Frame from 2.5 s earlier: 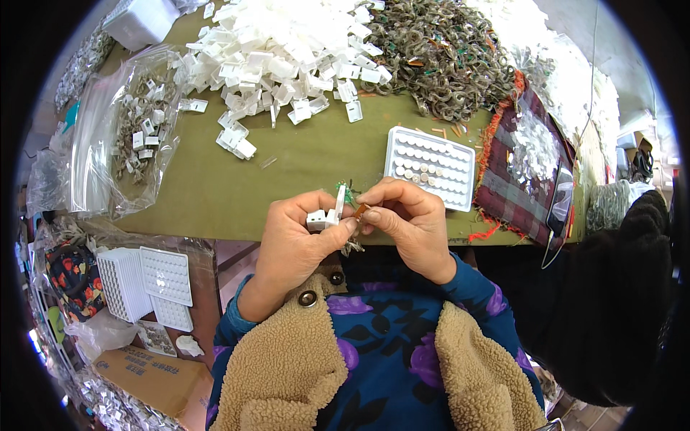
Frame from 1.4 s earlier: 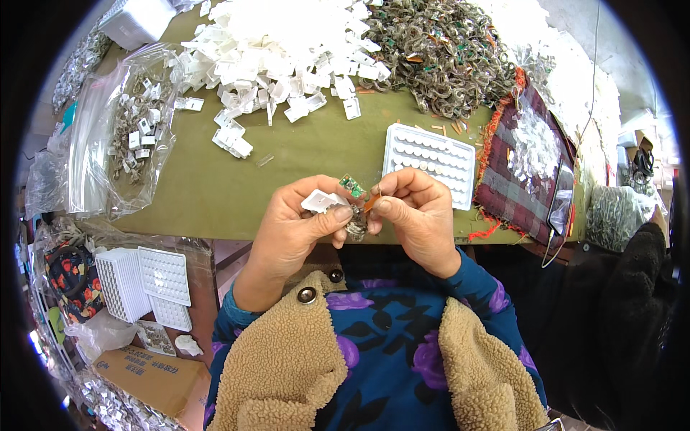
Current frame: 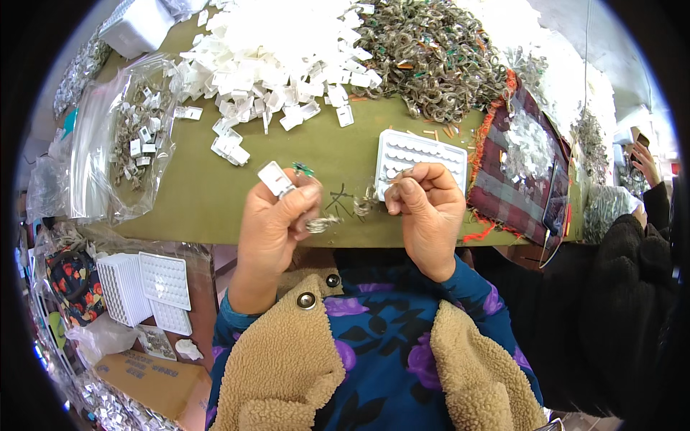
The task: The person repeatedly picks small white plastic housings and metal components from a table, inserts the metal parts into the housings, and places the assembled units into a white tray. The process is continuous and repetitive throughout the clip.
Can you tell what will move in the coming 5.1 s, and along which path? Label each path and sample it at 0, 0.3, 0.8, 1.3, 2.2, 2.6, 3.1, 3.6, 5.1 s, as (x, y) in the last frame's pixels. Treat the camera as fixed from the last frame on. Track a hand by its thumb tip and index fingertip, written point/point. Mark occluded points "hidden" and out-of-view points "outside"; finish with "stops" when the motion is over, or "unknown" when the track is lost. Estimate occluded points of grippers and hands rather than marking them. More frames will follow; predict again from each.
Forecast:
white hinged plastic housing: (277, 180) (281, 172) (358, 260) (378, 256) (386, 255) (390, 237) stops
coiled wire with green circuit board: (367, 200) (377, 202) (402, 237) (422, 267) (444, 282) (446, 254) (410, 246) (407, 252) (405, 248)
coiled wire with circuit board: (320, 223) (342, 195) stops
left hand: (315, 186)/(314, 186) (299, 165)/(283, 135) (386, 268)/(386, 218) (400, 256)/(395, 222) (397, 263)/(393, 248) (392, 253)/(391, 230) (390, 244)/(393, 233) stops
right hand: (397, 186)/(404, 178) (406, 195)/(409, 187) (391, 237)/(376, 236) (411, 237)/(395, 238) (447, 244)/(441, 241) (454, 255)/(452, 247) (418, 248)/(414, 244) (413, 261)/(419, 242) (412, 253)/(411, 247)

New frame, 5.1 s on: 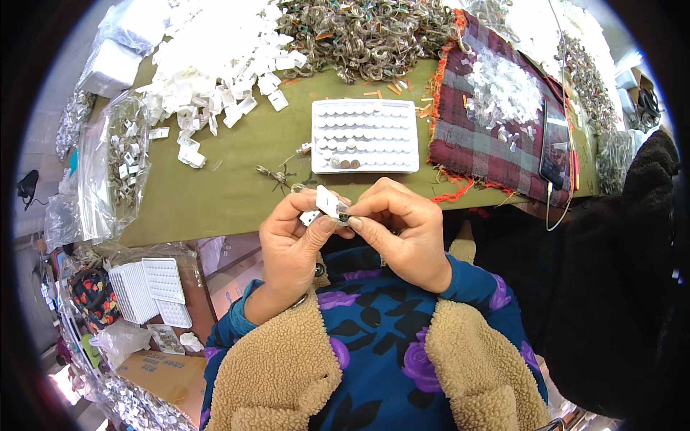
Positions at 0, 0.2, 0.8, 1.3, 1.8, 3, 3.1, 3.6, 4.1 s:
white hinged plastic housing: (330, 204) (333, 205) (321, 208) (322, 209) (324, 203) (320, 234) (322, 235) (317, 214) (333, 208)
coiled wire with green circuit board: (344, 218) (365, 255) (374, 240) (362, 238) (344, 260) (389, 246) (386, 248) (374, 238) (358, 237)
left hand: (328, 218)/(331, 202) (331, 218)/(333, 204) (317, 222)/(318, 211) (317, 224)/(319, 213) (321, 219)/(321, 206) (335, 242)/(323, 224) (338, 243)/(326, 226) (311, 227)/(324, 219) (331, 224)/(336, 215)
right hand: (352, 222)/(351, 216) (354, 222)/(353, 222) (359, 214)/(353, 217) (354, 221)/(350, 218) (339, 229)/(339, 215) (355, 233)/(358, 231) (358, 228)/(358, 231) (355, 239)/(356, 235) (369, 200)/(366, 190)

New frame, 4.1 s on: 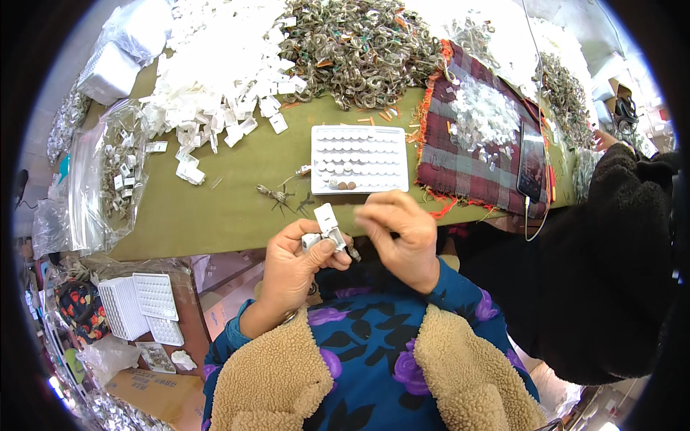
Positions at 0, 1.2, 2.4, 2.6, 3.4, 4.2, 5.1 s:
white hinged plastic housing: (330, 226) (325, 215) (314, 203) (322, 203) (257, 228) hidden (381, 265)
small white plastic housing: (310, 240) (308, 237) (297, 218) (303, 225) hidden hidden (364, 255)
coiled wire with green circuit board: (354, 253) hidden (339, 215) hidden hidden hidden hidden
left hand: (329, 241)/(332, 232) (317, 231)/(327, 222) (309, 213)/(318, 203) (319, 220)/(325, 211) (266, 244)/(272, 234) (258, 239)/(272, 241) (378, 259)/(381, 252)
right hand: (363, 219)/(362, 209) (345, 241)/(332, 227) (339, 201)/(338, 190) (337, 219)/(334, 210) (299, 211)/(292, 201) (275, 266)/(261, 253) (460, 203)/(466, 201)

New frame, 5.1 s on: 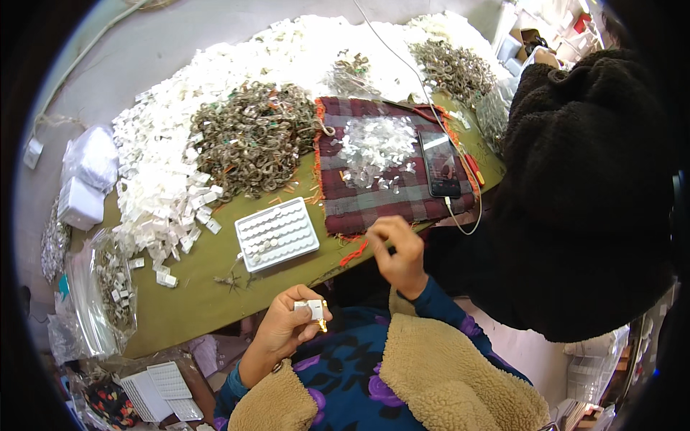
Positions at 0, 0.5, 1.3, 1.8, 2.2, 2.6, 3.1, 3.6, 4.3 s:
white hinged plastic housing: (316, 310) (329, 295) (314, 298) (300, 289) (294, 302) (293, 307) (292, 304) stops
small white plastic housing: (300, 306) (315, 288) (296, 292) (279, 292) (272, 307) (271, 311) (270, 308) (267, 307) (268, 313)
left hand: (309, 307)/(315, 300) (323, 292)/(329, 285) (307, 293)/(313, 288) (292, 291)/(298, 277) (286, 302)/(293, 297) (283, 304)/(290, 298) (283, 303)/(292, 295) (279, 301)/(289, 294) (284, 308)/(289, 299)
right hand: (371, 236)/(374, 231) (385, 196)/(383, 191) (375, 192)/(377, 190) (318, 280)/(305, 269) (313, 310)/(278, 293) (307, 303)/(277, 297) (314, 310)/(284, 301) (310, 307)/(284, 299) (304, 303)/(293, 296)

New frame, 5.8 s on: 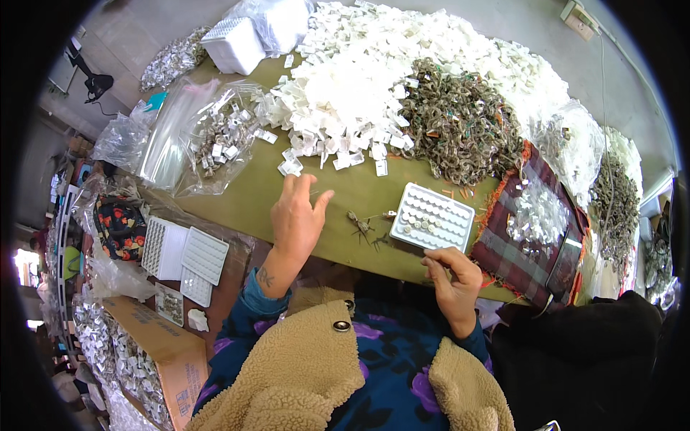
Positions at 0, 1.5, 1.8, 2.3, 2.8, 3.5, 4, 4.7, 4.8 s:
coiled wire with circuit board: (360, 223) hidden hidden hidden hidden (441, 284) (428, 263) (393, 274) (395, 274)
white hinged plastic housing: hidden hidden hidden hidden hidden (297, 178) (297, 182) (374, 242) (378, 242)
left hand: (327, 190)/(311, 182) (365, 250)/(358, 239) (358, 266)/(353, 259) (364, 280)/(362, 272) (371, 277)/(372, 267) (310, 189)/(295, 189) (294, 188)/(289, 180) (371, 253)/(375, 243) (370, 250)/(376, 243)
right hand: (429, 260)/(428, 254) (386, 240)/(384, 225) (373, 256)/(365, 235) (384, 256)/(378, 251) (393, 248)/(375, 244) (448, 273)/(449, 269) (434, 254)/(433, 249) (390, 259)/(389, 258) (391, 262)/(390, 258)

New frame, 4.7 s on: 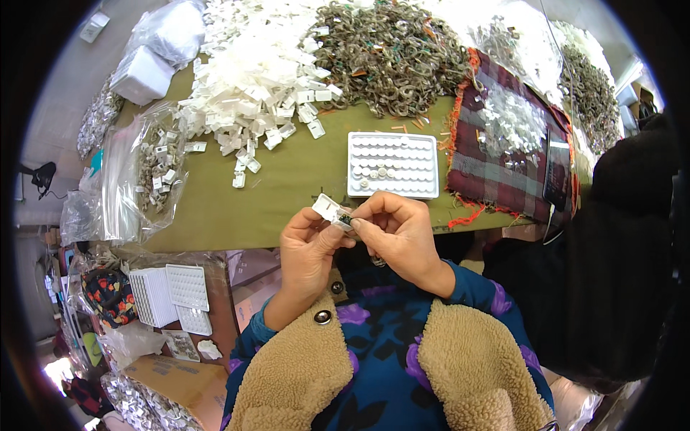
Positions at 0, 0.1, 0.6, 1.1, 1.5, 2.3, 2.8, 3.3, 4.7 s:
coiled wire with circuit board: (364, 239) (368, 238) (346, 222) (356, 238) (359, 243) (362, 243) (368, 234) (371, 229) (377, 283)
white hinged plastic housing: (331, 211) (336, 210) (337, 207) (335, 232) (339, 239) (362, 227) (350, 213) (351, 206) (345, 263)
left hand: (333, 224)/(335, 212) (332, 222)/(336, 211) (334, 221)/(337, 209) (346, 242)/(336, 229) (349, 248)/(341, 235) (360, 249)/(365, 235) (341, 223)/(350, 217) (343, 214)/(356, 206) (341, 269)/(353, 260)
right hand: (355, 224)/(353, 223) (358, 226)/(356, 223) (355, 234)/(351, 220) (368, 246)/(369, 240) (364, 246)/(364, 243) (369, 244)/(377, 237) (403, 188)/(394, 170) (408, 176)/(402, 165) (397, 246)/(398, 230)

